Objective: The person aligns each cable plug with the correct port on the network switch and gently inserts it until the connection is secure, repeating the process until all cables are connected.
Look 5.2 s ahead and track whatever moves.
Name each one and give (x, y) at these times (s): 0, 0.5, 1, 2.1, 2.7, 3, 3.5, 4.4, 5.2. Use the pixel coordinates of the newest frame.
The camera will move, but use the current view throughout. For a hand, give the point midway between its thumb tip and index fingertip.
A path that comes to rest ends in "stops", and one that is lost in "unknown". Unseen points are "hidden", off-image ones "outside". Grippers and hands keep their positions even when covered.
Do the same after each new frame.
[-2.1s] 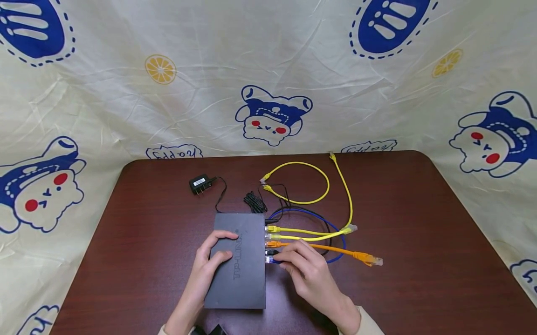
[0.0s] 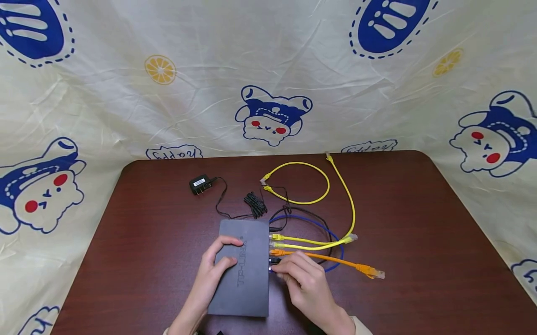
blue ethernet cable: (334, 234) (333, 234) (321, 230) stops
yellow ethernet cable: (327, 180) (327, 180) (327, 180) (327, 180) (327, 180) (327, 180) (327, 180) (331, 185) (349, 194)
right hand: (284, 268) (286, 268) (293, 254) (334, 220) (338, 205) (335, 202) (325, 200) (322, 209) (321, 212)

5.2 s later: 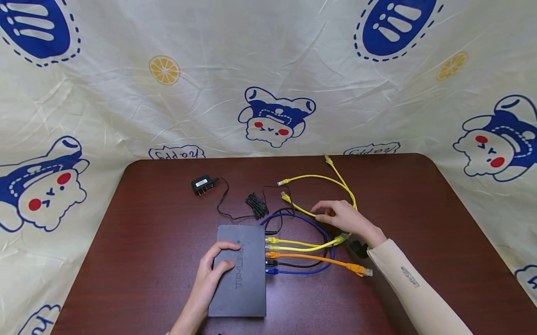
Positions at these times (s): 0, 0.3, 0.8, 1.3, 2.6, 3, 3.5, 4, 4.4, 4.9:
gray network switch: (239, 269) (240, 270) (240, 269) (240, 266) (241, 259) stops
yellow ethernet cable: (352, 196) (358, 197) (361, 201) (358, 214) (347, 239) (352, 243) (367, 240) (378, 251) (375, 252) (368, 248)
left hand: (247, 253) (247, 253) (246, 252) (246, 249) (247, 243) (245, 241) stops
right hand: (323, 214) (332, 215) (336, 216) (343, 219) (332, 243) (339, 249) (349, 258) (331, 264) (319, 270) (309, 268)

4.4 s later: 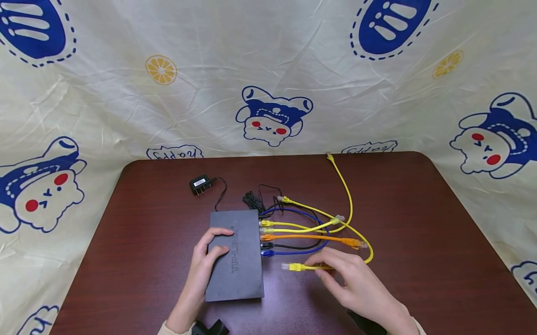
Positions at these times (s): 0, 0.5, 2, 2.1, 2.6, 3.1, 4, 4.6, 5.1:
gray network switch: (235, 254) (237, 254) (240, 254) (240, 254) (241, 254) (242, 256) (245, 261) (248, 263) (256, 269)
yellow ethernet cable: (371, 249) (364, 246) (356, 236) (356, 236) (355, 236) (356, 238) (356, 238) (352, 221) (352, 221)
left hand: (240, 238) (242, 238) (245, 237) (245, 237) (246, 237) (247, 239) (250, 244) (252, 248) (260, 254)
right hand: (316, 268) (307, 267) (297, 261) (296, 261) (295, 262) (294, 263) (296, 266) (282, 278) (285, 278)

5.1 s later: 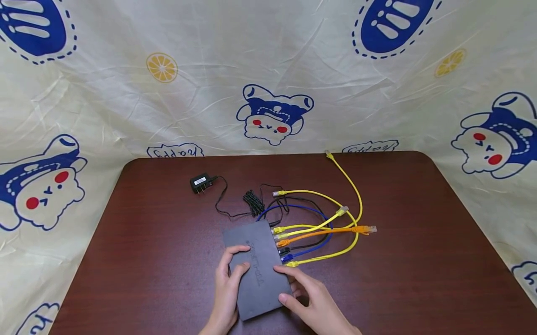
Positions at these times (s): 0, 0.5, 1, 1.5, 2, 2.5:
gray network switch: (256, 268) (262, 272) (269, 279) (271, 278) (268, 270) (269, 269)
left hand: (260, 253) (266, 256) (261, 246) (262, 248) (262, 240) (261, 241)
right hand: (286, 277) (293, 279) (301, 284) (301, 282) (297, 275) (297, 275)

